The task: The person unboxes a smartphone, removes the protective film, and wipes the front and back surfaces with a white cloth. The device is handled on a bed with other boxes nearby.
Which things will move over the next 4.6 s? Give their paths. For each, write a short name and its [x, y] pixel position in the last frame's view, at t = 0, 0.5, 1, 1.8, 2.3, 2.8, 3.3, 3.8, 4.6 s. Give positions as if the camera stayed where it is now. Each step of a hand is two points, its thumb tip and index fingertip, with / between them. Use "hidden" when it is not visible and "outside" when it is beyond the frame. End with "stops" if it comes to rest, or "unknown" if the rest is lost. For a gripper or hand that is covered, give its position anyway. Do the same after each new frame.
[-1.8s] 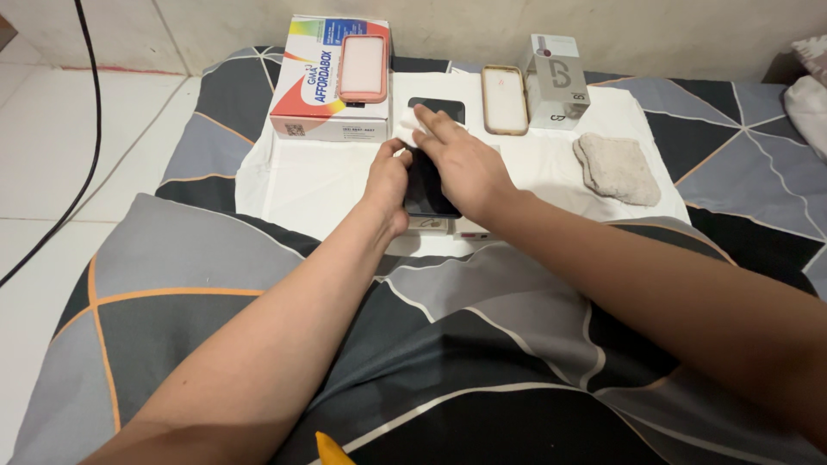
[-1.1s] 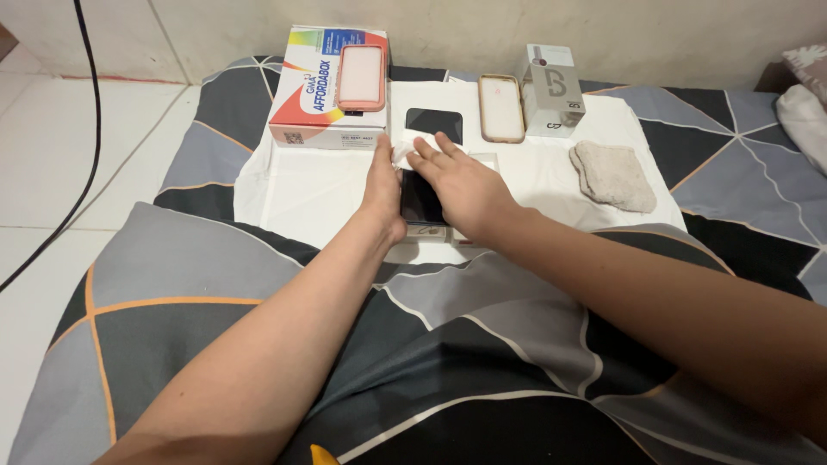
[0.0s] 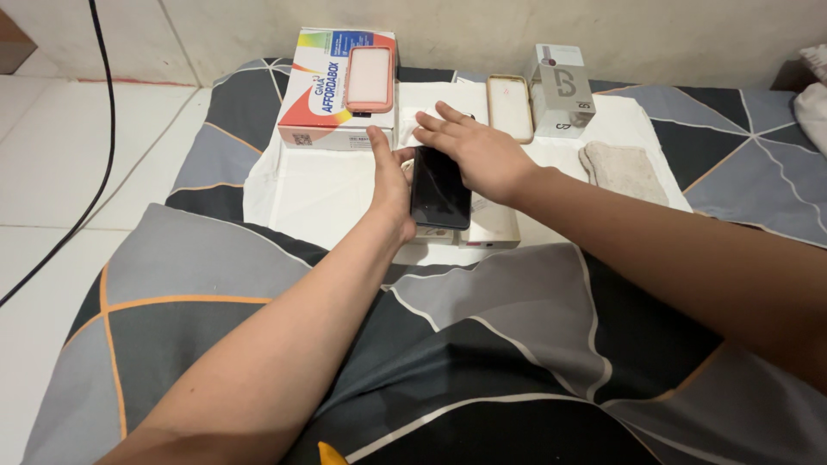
white wiping tissue: [429, 125] [417, 165] [428, 120] [441, 125] [420, 117] [442, 128] [433, 157] [422, 165] [424, 170]
right hand: [475, 168]/[417, 133] [457, 208]/[413, 175] [460, 170]/[422, 125] [469, 180]/[443, 129] [442, 166]/[420, 117] [478, 183]/[440, 131] [457, 204]/[431, 158] [449, 227]/[420, 172] [443, 228]/[418, 175]

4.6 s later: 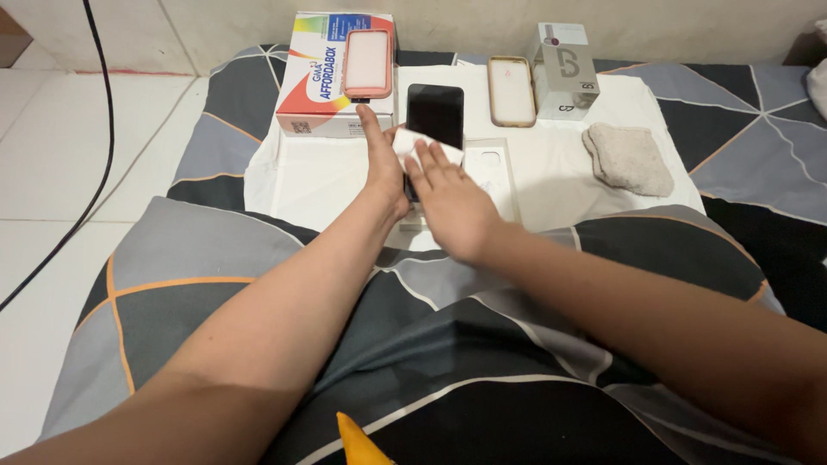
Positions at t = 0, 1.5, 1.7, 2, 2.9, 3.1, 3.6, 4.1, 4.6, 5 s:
black smartphone: [434, 142] [432, 150] [434, 150] [435, 148] [436, 157] stops
white wiping tissue: [421, 151] [427, 174] [432, 148] [440, 103] [431, 96] [421, 103] [441, 95] [426, 104] [424, 122] [419, 111]
left hand: [358, 110]/[407, 128] [358, 114]/[412, 135] [361, 112]/[415, 133] [368, 108]/[417, 128] [377, 112]/[421, 132] [379, 111]/[421, 130] [370, 113]/[418, 130] [371, 114]/[417, 132] [374, 110]/[405, 140] [375, 109]/[420, 145]
right hand: [442, 210]/[415, 156] [457, 219]/[428, 177] [467, 195]/[436, 150] [470, 166]/[445, 106] [450, 149]/[433, 98] [432, 146]/[410, 95] [467, 151]/[448, 99] [432, 144]/[410, 105] [436, 160]/[406, 131] [450, 137]/[410, 111]

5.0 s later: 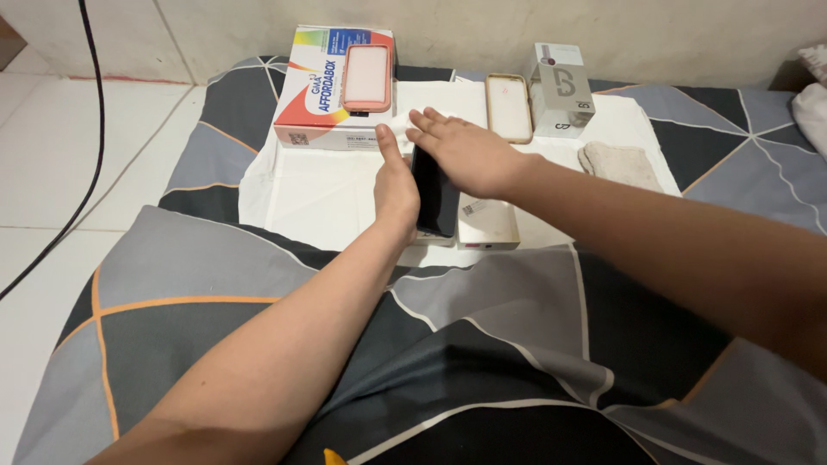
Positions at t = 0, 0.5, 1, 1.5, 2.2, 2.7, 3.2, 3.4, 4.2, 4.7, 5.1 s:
black smartphone: [438, 177] [434, 173] [438, 180] [438, 167] [435, 165] [436, 163] [434, 163] [429, 160] [432, 163] stops
white wiping tissue: [421, 130] [424, 156] [420, 132] [427, 147] [443, 114] [413, 139] [426, 122] [417, 163] [423, 126] [419, 157] [423, 139]
left hand: [377, 128]/[421, 164] [374, 128]/[411, 162] [375, 132]/[420, 163] [367, 132]/[404, 153] [358, 131]/[419, 153] [359, 130]/[410, 140] [358, 128]/[423, 153] [350, 126]/[420, 150] [354, 124]/[424, 153] [360, 124]/[426, 141] [356, 121]/[422, 149]
right hand: [452, 157]/[412, 130] [453, 207]/[410, 166] [453, 176]/[410, 129] [429, 185]/[407, 146] [469, 173]/[452, 117] [434, 185]/[412, 141] [464, 174]/[433, 122] [456, 212]/[423, 165] [463, 171]/[425, 127] [437, 167]/[426, 163] [433, 146]/[424, 136]

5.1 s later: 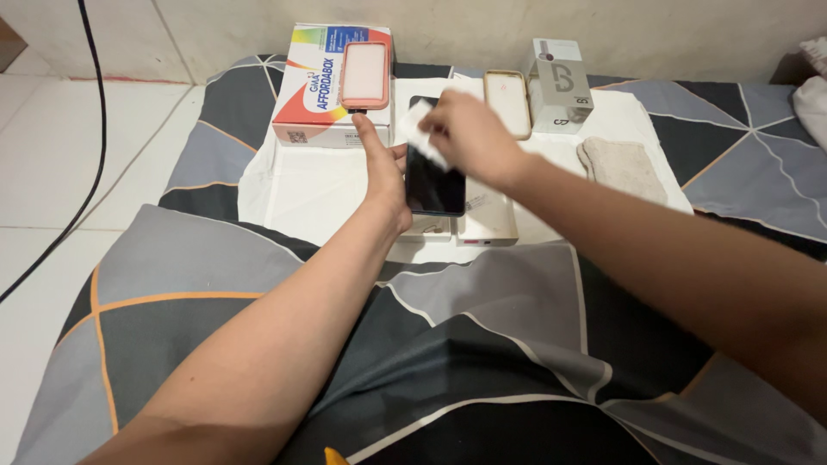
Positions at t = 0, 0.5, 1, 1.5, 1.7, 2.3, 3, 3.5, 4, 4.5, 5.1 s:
white wiping tissue: [423, 133] [425, 145] [436, 170] [432, 179] [455, 187] [439, 180] [432, 176] [431, 160] [431, 157] [433, 152] [436, 163]
left hand: [356, 115]/[421, 143] [350, 117]/[423, 144] [342, 121]/[420, 143] [411, 145]/[427, 144] [411, 144]/[429, 140] [409, 150]/[425, 141] [407, 157]/[423, 152] [406, 149]/[421, 146] stops
right hand: [433, 139]/[423, 130] [450, 159]/[427, 147] [465, 183]/[440, 176] [470, 241]/[421, 200] [502, 214]/[449, 207] [481, 204]/[435, 203] [477, 204]/[428, 198] [454, 190]/[422, 181] [459, 190]/[427, 168] [456, 180]/[431, 158] [459, 189]/[434, 169]

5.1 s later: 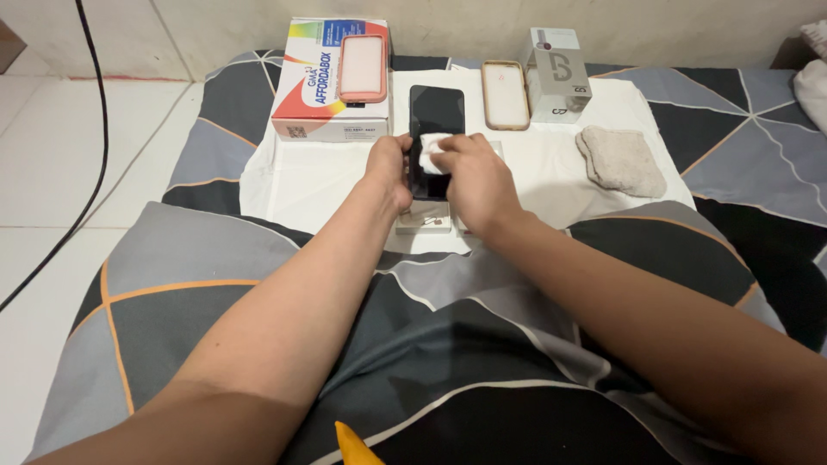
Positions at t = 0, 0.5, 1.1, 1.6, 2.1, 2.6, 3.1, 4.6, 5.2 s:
white wiping tissue: [435, 154] [433, 160] [430, 161] [433, 158] [441, 144] [422, 166] [421, 147] [413, 156] [415, 102]
left hand: [411, 139]/[418, 138] [410, 140]/[425, 134] [408, 138]/[419, 136] [405, 138]/[416, 135] [407, 134]/[421, 130] [400, 131]/[412, 126] [404, 135]/[422, 137] [376, 122]/[421, 132] [366, 119]/[426, 140]
right hand: [458, 179]/[433, 160] [457, 180]/[431, 165] [451, 180]/[427, 164] [459, 179]/[431, 162] [464, 167]/[438, 150] [450, 188]/[421, 171] [446, 171]/[412, 154] [452, 187]/[415, 161] [442, 129]/[412, 107]

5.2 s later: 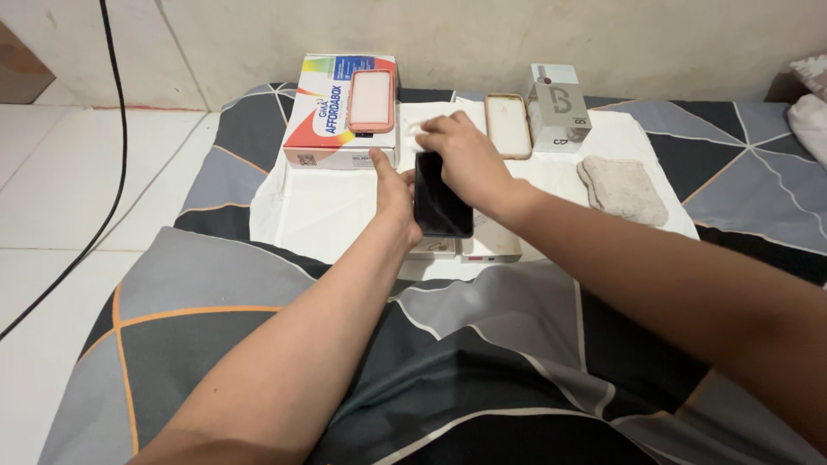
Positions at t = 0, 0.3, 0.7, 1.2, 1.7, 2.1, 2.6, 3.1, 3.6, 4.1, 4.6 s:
white wiping tissue: [420, 134] [420, 182] [427, 141] [427, 165] [423, 150] [421, 156] [424, 201] [441, 156] [433, 206] [428, 214] [428, 198]
left hand: [373, 149]/[430, 169] [369, 154]/[415, 169] [373, 150]/[432, 171] [371, 149]/[414, 175] [371, 148]/[432, 171] [372, 146]/[427, 171] [365, 148]/[424, 168] [372, 145]/[427, 171] [369, 143]/[431, 167] [371, 144]/[418, 173] [367, 139]/[425, 167]
right hand: [446, 159]/[418, 139] [455, 212]/[421, 186] [463, 164]/[427, 141] [461, 196]/[429, 170] [444, 187]/[418, 157] [450, 191]/[422, 157] [461, 244]/[425, 203] [472, 196]/[442, 163] [469, 244]/[436, 209] [466, 255]/[427, 218] [465, 238]/[428, 201]

